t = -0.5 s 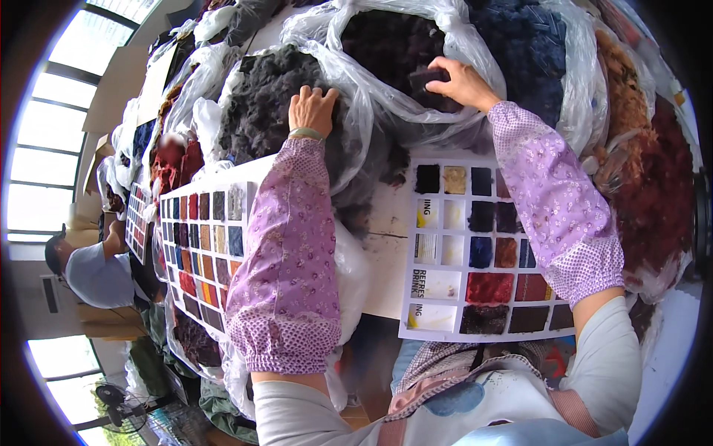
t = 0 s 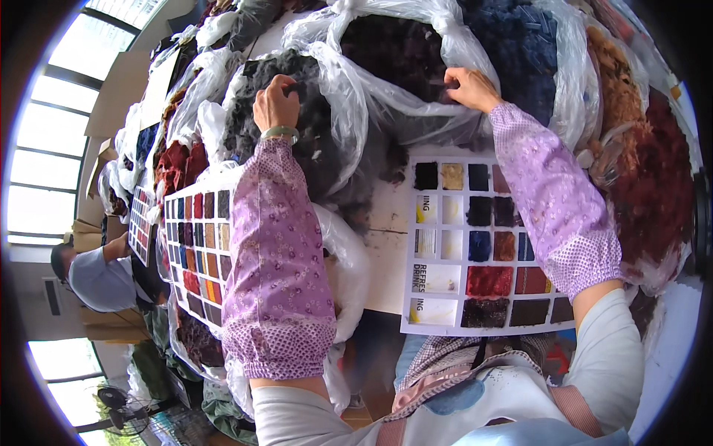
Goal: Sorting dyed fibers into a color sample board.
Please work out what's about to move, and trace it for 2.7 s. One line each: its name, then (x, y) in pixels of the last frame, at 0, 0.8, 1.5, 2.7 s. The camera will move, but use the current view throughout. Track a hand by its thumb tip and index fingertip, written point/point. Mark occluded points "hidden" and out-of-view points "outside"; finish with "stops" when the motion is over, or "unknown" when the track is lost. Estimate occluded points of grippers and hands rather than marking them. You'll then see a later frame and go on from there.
dark gray fabric swatch: (290, 89) (417, 199) (422, 201) hidden
dark purple-brown fabric swatch: (443, 85) (460, 193) (444, 207) hidden
left hand: (293, 91)/(289, 79) (413, 186)/(422, 176) (425, 224)/(429, 199) (521, 58)/(524, 56)
right hand: (449, 92)/(448, 83) (465, 195)/(467, 187) (450, 212)/(447, 206) (609, 78)/(609, 75)

